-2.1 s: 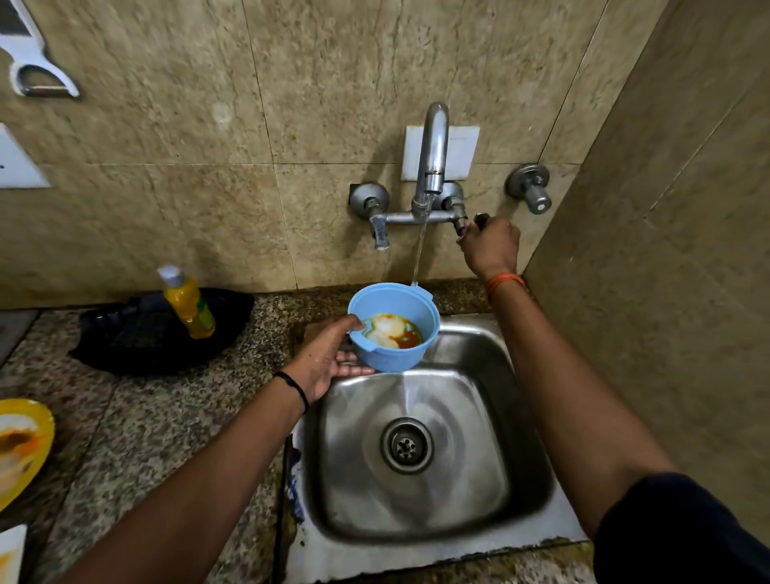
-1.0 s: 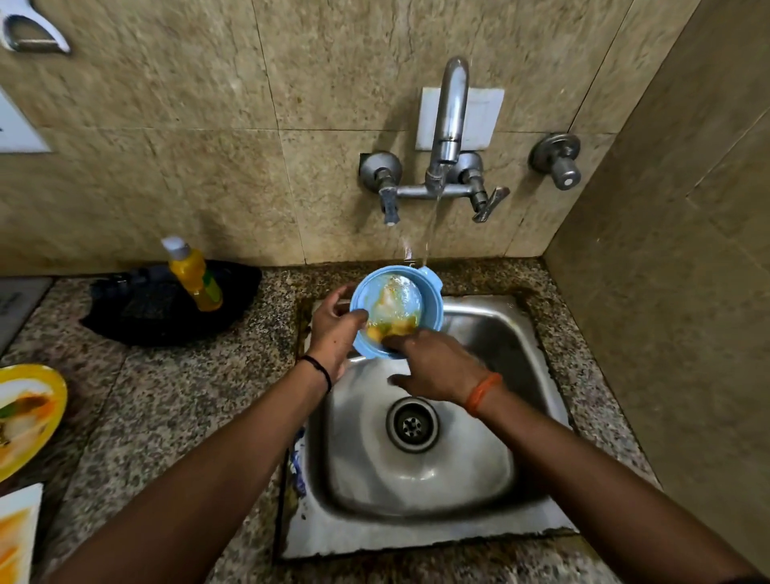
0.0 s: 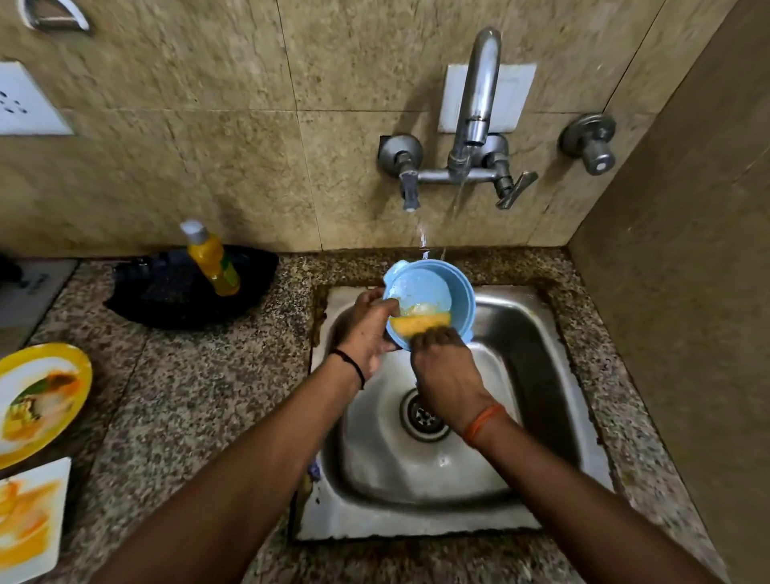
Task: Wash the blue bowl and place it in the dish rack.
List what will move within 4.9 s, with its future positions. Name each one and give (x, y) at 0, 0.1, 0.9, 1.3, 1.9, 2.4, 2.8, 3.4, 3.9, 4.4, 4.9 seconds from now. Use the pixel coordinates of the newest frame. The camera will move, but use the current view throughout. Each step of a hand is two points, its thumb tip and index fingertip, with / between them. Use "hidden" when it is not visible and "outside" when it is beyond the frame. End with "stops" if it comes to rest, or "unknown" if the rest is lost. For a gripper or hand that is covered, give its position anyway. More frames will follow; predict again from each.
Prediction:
blue plastic bowl: (428, 302) (423, 290) (416, 303) (418, 310) (441, 288) (430, 290) (446, 296) (432, 302) (435, 309) (443, 316) (442, 305)
left hand: (402, 314)/(402, 296) (406, 315)/(413, 301) (391, 304)/(392, 306) (390, 302)/(396, 310) (415, 275)/(432, 294) (403, 268)/(422, 290) (418, 271)/(430, 292) (411, 273)/(424, 296) (415, 277)/(424, 300) (424, 280)/(429, 305) (415, 275)/(428, 299)
right hand: (433, 382)/(422, 358) (422, 364)/(407, 339) (399, 369)/(401, 325) (389, 382)/(382, 323) (438, 337)/(439, 313) (400, 354)/(410, 329) (419, 310)/(415, 321) (425, 313)/(408, 325) (436, 300)/(422, 307) (436, 326)/(428, 332) (414, 311)/(411, 316)

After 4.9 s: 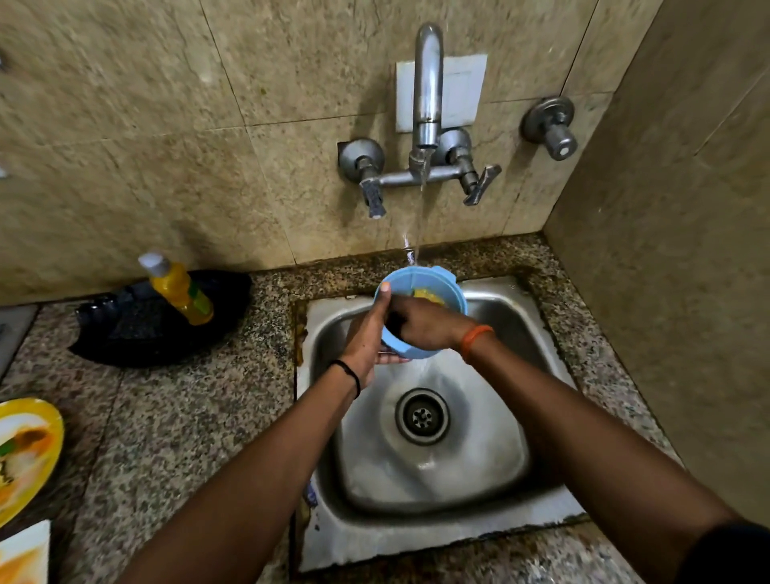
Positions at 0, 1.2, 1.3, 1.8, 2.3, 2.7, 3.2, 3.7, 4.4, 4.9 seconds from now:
blue plastic bowl: (421, 311) (416, 290) (426, 292) (431, 280) (429, 272) (419, 288) (412, 321) (415, 313) (424, 307) (421, 318)
left hand: (390, 284)/(407, 305) (418, 260)/(400, 261) (439, 281)/(406, 250) (455, 273)/(449, 234) (452, 292)/(438, 217) (438, 311)/(431, 248) (435, 330)/(424, 264) (441, 290)/(422, 276) (374, 283)/(395, 309) (386, 294)/(392, 308)
right hand: (393, 320)/(392, 324) (425, 284)/(416, 284) (431, 287)/(418, 284) (448, 265)/(417, 271) (450, 265)/(431, 265) (478, 164)/(466, 198) (415, 263)/(399, 249) (413, 246)/(401, 247) (455, 302)/(443, 297) (455, 315)/(435, 297)

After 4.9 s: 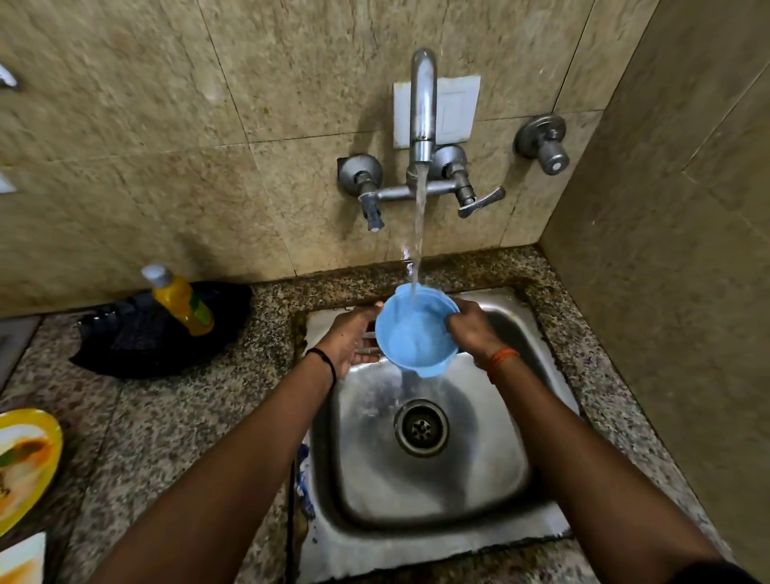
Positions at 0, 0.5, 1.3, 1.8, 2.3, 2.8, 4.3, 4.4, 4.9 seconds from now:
blue plastic bowl: (419, 329) (441, 317) (382, 333) (391, 324) (391, 321) (419, 323) (407, 319) (418, 311) (436, 281)
left hand: (384, 305)/(390, 319) (403, 332)/(394, 305) (389, 342)/(389, 331) (373, 358)/(397, 348) (363, 374)/(372, 357) (386, 352)/(397, 342) (373, 315)/(384, 322) (388, 295)/(396, 306) (452, 277)/(406, 251)
right hand: (452, 325)/(432, 307) (465, 322)/(454, 305) (409, 301)/(402, 290) (417, 330)/(406, 326) (424, 334)/(413, 310) (449, 302)/(460, 301) (413, 314)/(410, 311) (415, 306)/(422, 302) (411, 318)/(451, 286)

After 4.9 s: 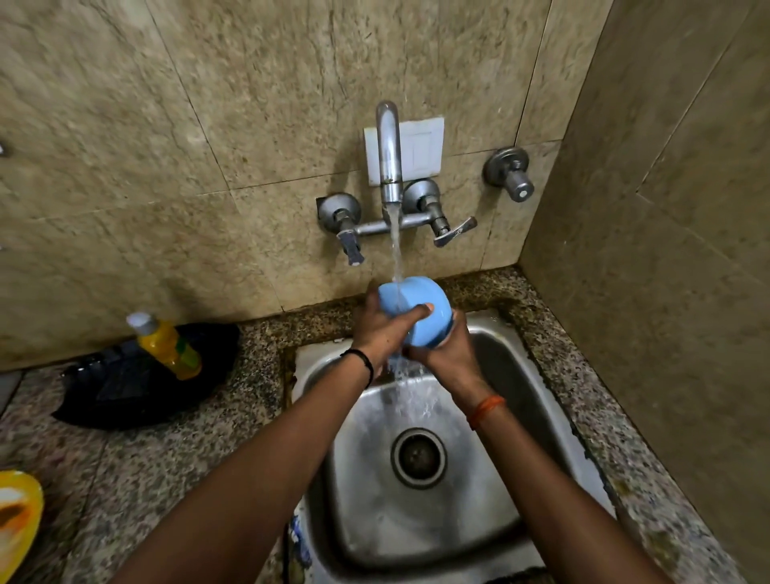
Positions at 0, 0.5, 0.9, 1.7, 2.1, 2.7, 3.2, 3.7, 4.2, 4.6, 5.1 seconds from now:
blue plastic bowl: (417, 309) (389, 334) (384, 366) (398, 368) (409, 353) (412, 348) (410, 360) (404, 339) (407, 319) (388, 320) (398, 305)
left hand: (432, 305)/(388, 281) (401, 372)/(388, 299) (391, 399)/(382, 330) (403, 399)/(403, 325) (414, 384)/(425, 310) (417, 373)/(435, 304) (419, 385)/(431, 316) (427, 353)/(409, 292) (426, 288)/(395, 291) (378, 289)/(388, 313) (395, 292)/(396, 301)
right hand: (396, 348)/(433, 313) (415, 308)/(410, 292) (387, 276)/(392, 306) (407, 316)/(399, 316) (427, 281)/(438, 272) (460, 229)/(429, 245) (378, 293)/(375, 289) (408, 269)/(392, 267) (428, 297)/(414, 313) (392, 325)/(382, 310) (402, 311)/(390, 309)

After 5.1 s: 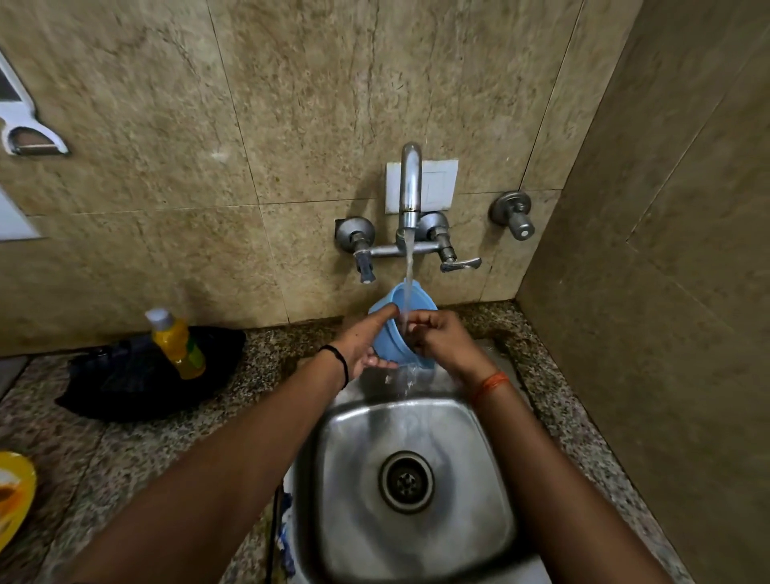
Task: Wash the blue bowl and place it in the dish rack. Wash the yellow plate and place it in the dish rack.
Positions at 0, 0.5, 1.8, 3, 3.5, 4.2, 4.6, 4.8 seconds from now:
blue plastic bowl: (403, 324) (390, 328) (364, 379) outside outside outside stops
yellow-rimmed plate: (11, 496) (11, 496) (11, 496) (11, 496) (11, 496) (11, 496) outside (7, 507)
left hand: (401, 311)/(401, 320) (378, 317)/(386, 323) (372, 387)/(373, 344) outside outside outside outside outside
right hand: (407, 329)/(395, 326) (396, 313)/(390, 317) (384, 358)/(374, 348) outside outside outside outside/(16, 509) outside/(13, 520)

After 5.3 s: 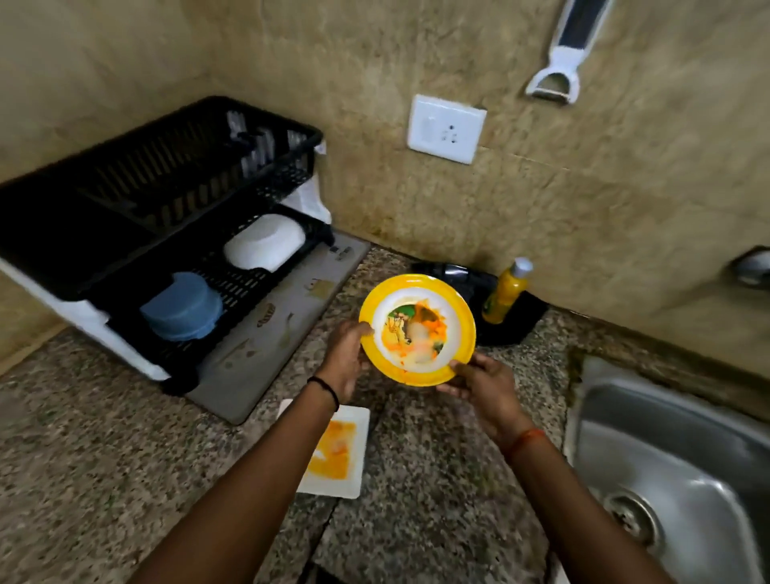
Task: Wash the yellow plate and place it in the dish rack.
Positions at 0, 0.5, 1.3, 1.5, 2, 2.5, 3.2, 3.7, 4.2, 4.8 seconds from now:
yellow-rimmed plate: (416, 330) (623, 414) (742, 437) (742, 434) (746, 428) (752, 412) (727, 413) (732, 418) (739, 433) (740, 434)
left hand: (374, 329)/(380, 329) (593, 389)/(600, 396) (723, 408)/(716, 412) (723, 404)/(712, 407) (728, 400)/(716, 401) (725, 400)/(723, 395) (704, 390)/(699, 396) (706, 394)/(704, 398) (715, 395)/(706, 397) (714, 394)/(712, 395)
right hand: (452, 362)/(447, 353) (698, 460)/(685, 459) outside outside outside (748, 496)/(766, 465) outside/(750, 467) (746, 462)/(747, 457) outside/(764, 420) outside/(751, 422)

